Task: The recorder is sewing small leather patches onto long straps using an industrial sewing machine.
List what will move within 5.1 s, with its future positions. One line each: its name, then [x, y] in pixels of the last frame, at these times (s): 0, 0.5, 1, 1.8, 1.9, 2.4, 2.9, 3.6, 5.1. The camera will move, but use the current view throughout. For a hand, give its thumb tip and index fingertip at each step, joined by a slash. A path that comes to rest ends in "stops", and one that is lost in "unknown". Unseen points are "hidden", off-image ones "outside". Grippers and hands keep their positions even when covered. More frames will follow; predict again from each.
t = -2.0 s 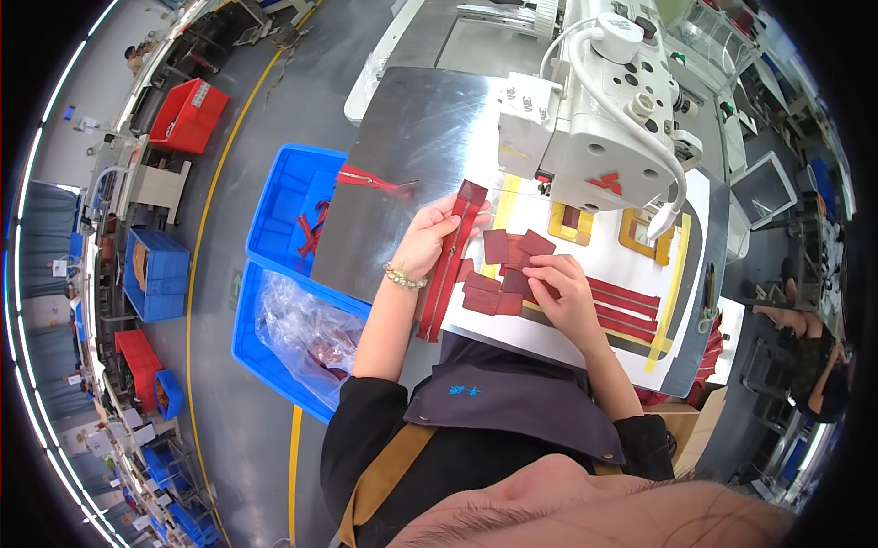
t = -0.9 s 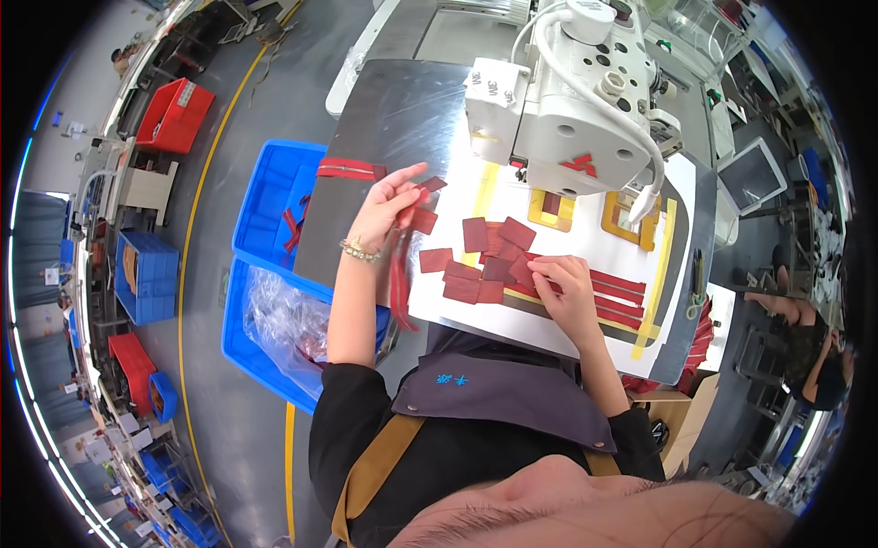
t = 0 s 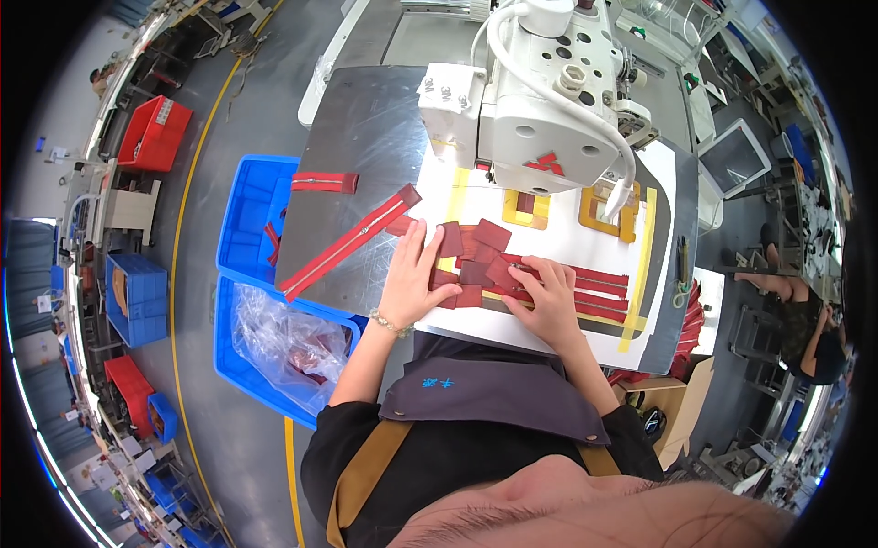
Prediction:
bunch of red zipper straps: hidden hidden hidden [672, 330] [672, 330] [671, 323] [671, 326] [673, 326] [641, 298]
left hand: [460, 290]/[436, 228] [464, 297]/[441, 226] [490, 293]/[494, 235] [522, 288]/[541, 267] [524, 287]/[544, 266] [534, 292]/[555, 272] [529, 289]/[549, 270] [523, 289]/[540, 268] [606, 337]/[637, 252]
right hand: [511, 297]/[515, 270] [534, 296]/[541, 271] [695, 344]/[702, 337] [651, 352]/[655, 350] [653, 348]/[655, 348] [648, 320]/[653, 333] [659, 330]/[658, 333] [652, 326]/[664, 337] [648, 305]/[661, 277]

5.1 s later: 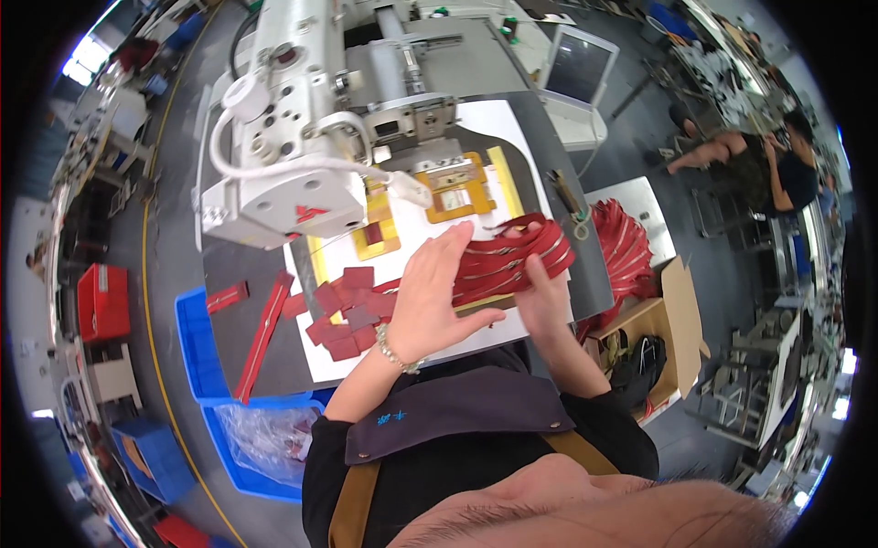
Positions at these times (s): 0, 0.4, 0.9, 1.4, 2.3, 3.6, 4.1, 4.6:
bunch of red zipper straps: [502, 260] [474, 267] [481, 254] [475, 258] [456, 262] stops
single red zipper strap: hidden hidden hidden hidden [446, 240] [442, 213] [442, 214] [454, 209]
left hand: [494, 313]/[466, 223] [457, 293]/[452, 274] [432, 280]/[428, 264] [424, 284]/[414, 255] [410, 252]/[407, 244] [441, 275]/[410, 238] [440, 278]/[409, 241] [405, 285]/[390, 257]
right hand: [530, 259]/[532, 225] [469, 269]/[494, 224] [532, 232]/[520, 213] [543, 243]/[541, 224] [453, 242]/[455, 242] [491, 188]/[498, 171] [436, 205]/[434, 191] [411, 213]/[400, 211]

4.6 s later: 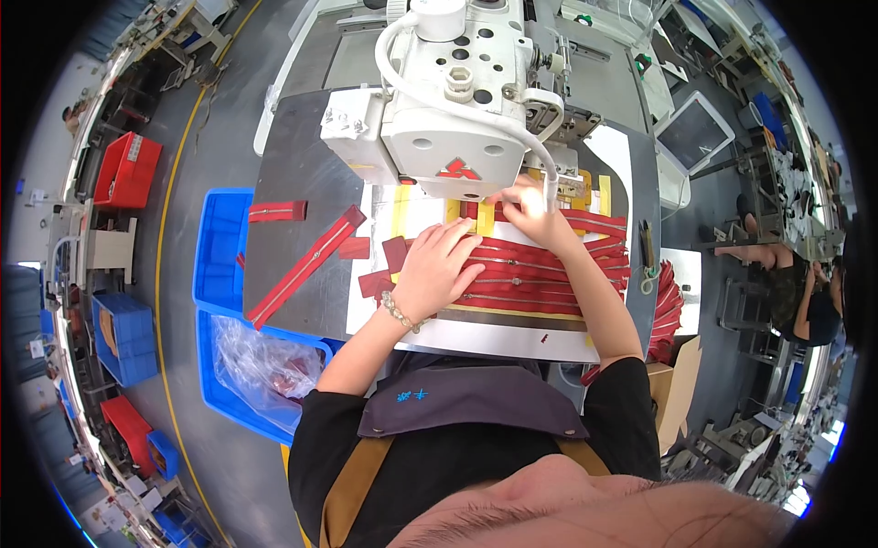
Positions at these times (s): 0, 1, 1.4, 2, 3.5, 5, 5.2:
single red zipper strap: [551, 216] [553, 221] [589, 223] [583, 220] [556, 219] stops
left hand: [481, 270]/[479, 238] [492, 298]/[492, 248] [493, 304]/[492, 253] [496, 305]/[489, 256] [456, 239]/[469, 219] stops
right hand: [509, 202]/[500, 194] [527, 235]/[508, 220] [526, 239]/[509, 220] [525, 240]/[508, 218] [502, 240]/[494, 227] stops

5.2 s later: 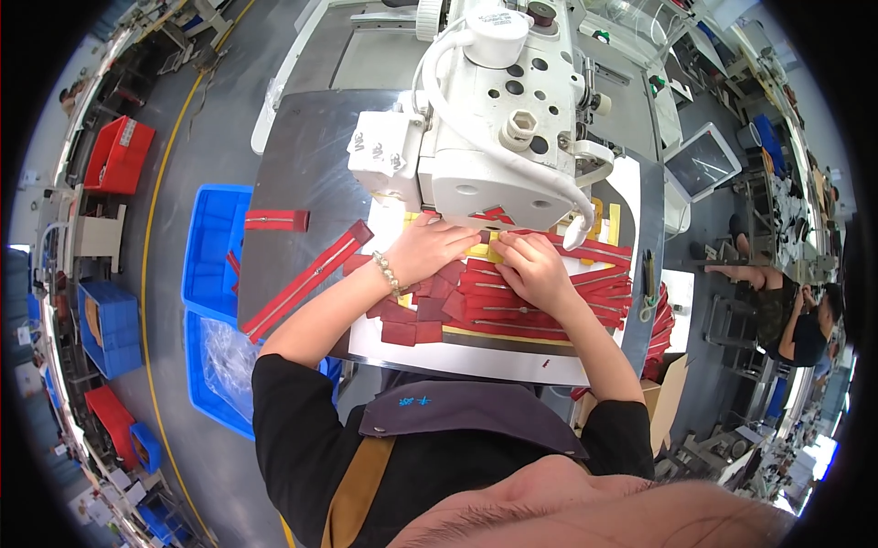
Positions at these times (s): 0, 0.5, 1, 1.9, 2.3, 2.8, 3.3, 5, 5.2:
right hand: [502, 265]/[498, 247] [502, 266]/[497, 248] [504, 265]/[500, 249] [506, 265]/[499, 248] [506, 265]/[499, 248] [499, 265]/[494, 244] [489, 256]/[490, 234] stops

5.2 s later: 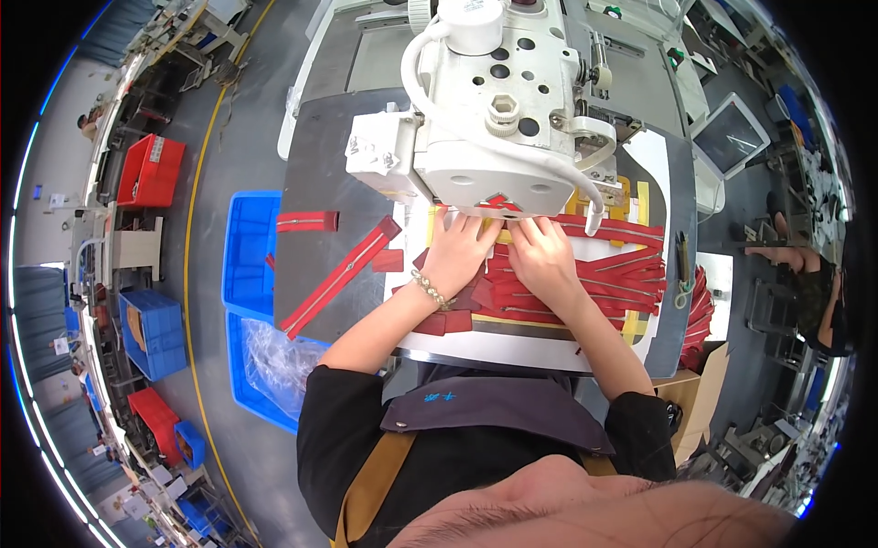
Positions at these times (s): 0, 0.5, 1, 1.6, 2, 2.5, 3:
single red zipper strap: [587, 226] [587, 226] [582, 225] [592, 208] [595, 208] [590, 224] [591, 228]
right hand: [517, 241]/[514, 221] [518, 243]/[515, 223] [522, 248]/[519, 237] [527, 228]/[525, 220] [528, 227]/[526, 220] [525, 248]/[526, 238] [525, 250]/[526, 240]

